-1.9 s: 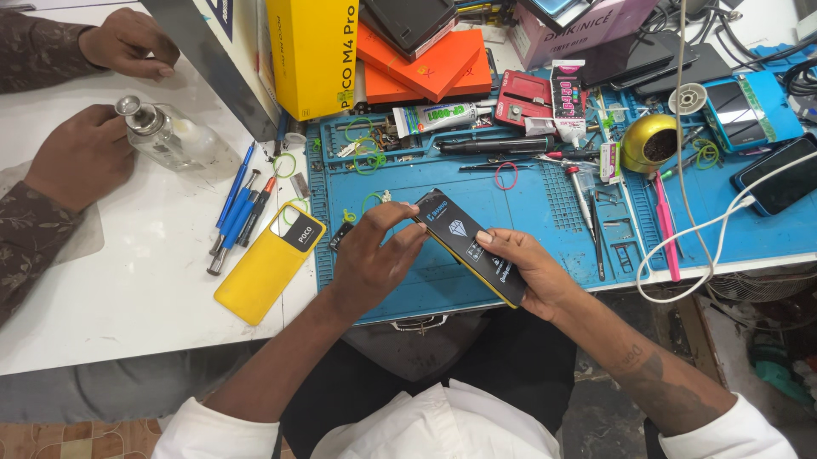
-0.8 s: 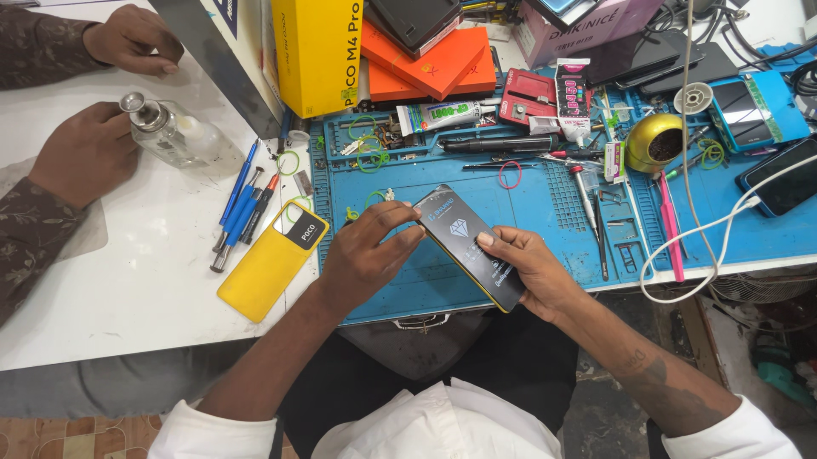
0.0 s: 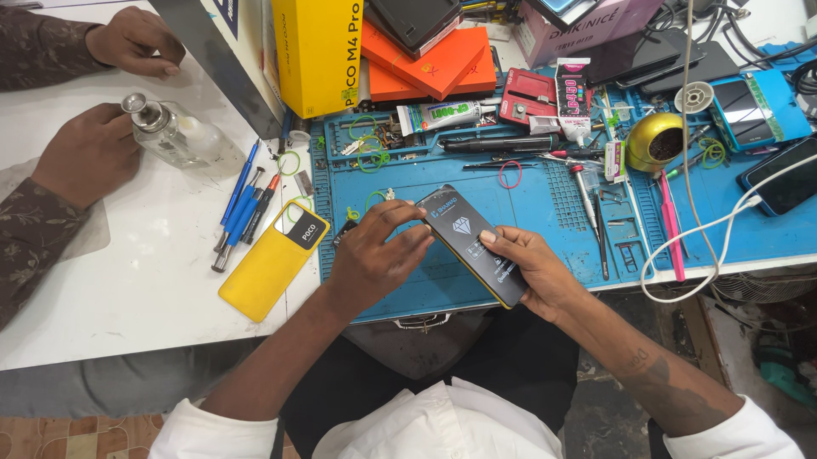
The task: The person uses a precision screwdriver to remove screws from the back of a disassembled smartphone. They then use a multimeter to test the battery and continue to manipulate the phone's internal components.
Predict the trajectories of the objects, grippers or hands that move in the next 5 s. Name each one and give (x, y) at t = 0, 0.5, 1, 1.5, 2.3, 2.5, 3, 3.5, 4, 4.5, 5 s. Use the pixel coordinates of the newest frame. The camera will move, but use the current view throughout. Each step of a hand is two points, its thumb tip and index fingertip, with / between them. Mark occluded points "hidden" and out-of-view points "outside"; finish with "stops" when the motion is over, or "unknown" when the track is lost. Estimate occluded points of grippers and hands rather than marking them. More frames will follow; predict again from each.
yellow-framed smartphone without back cover: (474, 245) (473, 245) (472, 246) (477, 245) (479, 271) (471, 264) (467, 252) (463, 252) stops
left hand: (431, 243)/(426, 231) (430, 240)/(427, 229) (428, 237)/(426, 228) (437, 249)/(435, 235) (453, 267)/(448, 250) (456, 264)/(448, 250) (448, 248)/(444, 238) (451, 249)/(442, 238) (454, 247)/(442, 234) (451, 248)/(442, 237) (447, 249)/(442, 238)
right hand: (488, 235)/(485, 249) (487, 234)/(485, 248) (485, 235)/(484, 251) (488, 231)/(490, 252) (477, 245)/(471, 281) (500, 233)/(501, 232) (476, 262)/(481, 242) (485, 264)/(489, 244) (493, 264)/(504, 239) (495, 260)/(509, 242) (496, 260)/(510, 245)

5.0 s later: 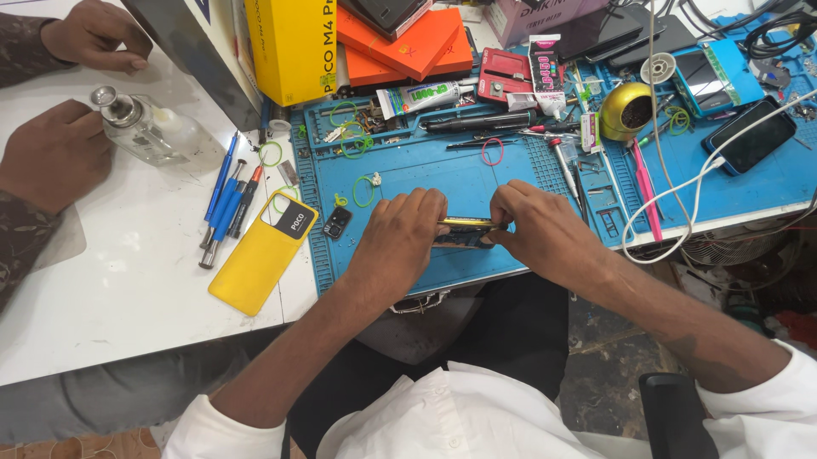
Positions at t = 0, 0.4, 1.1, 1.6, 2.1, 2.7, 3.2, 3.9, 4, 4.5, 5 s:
left hand: (440, 228)/(435, 218) (445, 230)/(433, 216) (417, 248)/(403, 224) (424, 238)/(414, 222) (417, 246)/(399, 213) (417, 244)/(387, 209) (408, 230)/(377, 216) (402, 238)/(382, 213) (403, 237)/(380, 215) (406, 224)/(377, 210) (408, 212)/(378, 207)
right hand: (489, 237)/(501, 221) (510, 255)/(504, 198) (469, 251)/(472, 222) (470, 249)/(472, 223) (472, 247)/(477, 224) (472, 247)/(478, 225) (473, 245)/(478, 218) (470, 250)/(473, 228) (470, 249)/(473, 227) (470, 244)/(475, 220) (467, 241)/(472, 218)

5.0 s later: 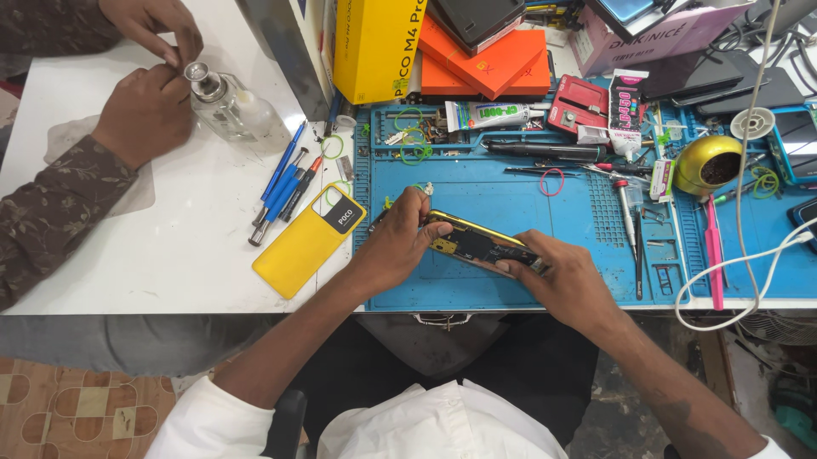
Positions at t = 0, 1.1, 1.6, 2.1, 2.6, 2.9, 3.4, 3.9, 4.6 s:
yellow-framed smartphone without back cover: (483, 245) (481, 237) (452, 184) (436, 159) (479, 189) (491, 216) (499, 218) (500, 216) (513, 203)
left hand: (449, 227)/(420, 215) (478, 234)/(412, 220) (451, 149)/(377, 161) (435, 107)/(394, 141) (463, 192)/(428, 175) (484, 226)/(450, 212) (488, 238)/(453, 227) (483, 241)/(451, 229) (477, 243)/(447, 238)
right hand: (504, 266)/(513, 243) (502, 264)/(514, 240) (465, 211)/(480, 199) (441, 192)/(453, 187) (449, 223)/(458, 197) (466, 239)/(468, 221) (471, 243)/(475, 228) (474, 241)/(477, 224) (490, 226)/(495, 209)

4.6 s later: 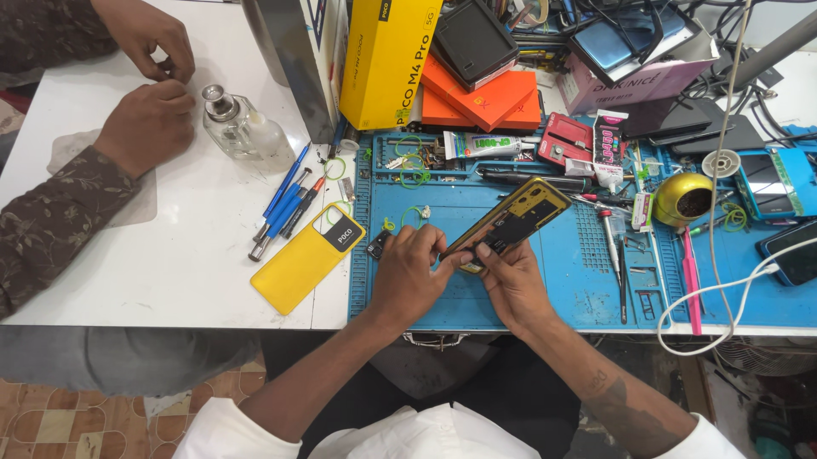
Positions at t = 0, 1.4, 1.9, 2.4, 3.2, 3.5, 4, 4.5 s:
yellow-framed smartphone without back cover: (504, 226) (520, 211) (517, 301) (503, 303) (494, 298) (490, 274) (484, 266) (473, 268)
left hand: (470, 262)/(441, 256) (471, 223)/(442, 221) (482, 298)/(470, 269) (479, 308)/(469, 282) (491, 310)/(457, 274) (482, 255)/(446, 230) (463, 229)/(459, 212) (460, 224)/(457, 206)
right hand: (483, 246)/(488, 231) (514, 227)/(502, 208) (572, 307)/(491, 281) (536, 331)/(483, 283) (549, 324)/(478, 282) (531, 270)/(468, 257) (510, 245)/(460, 246) (503, 241)/(452, 245)

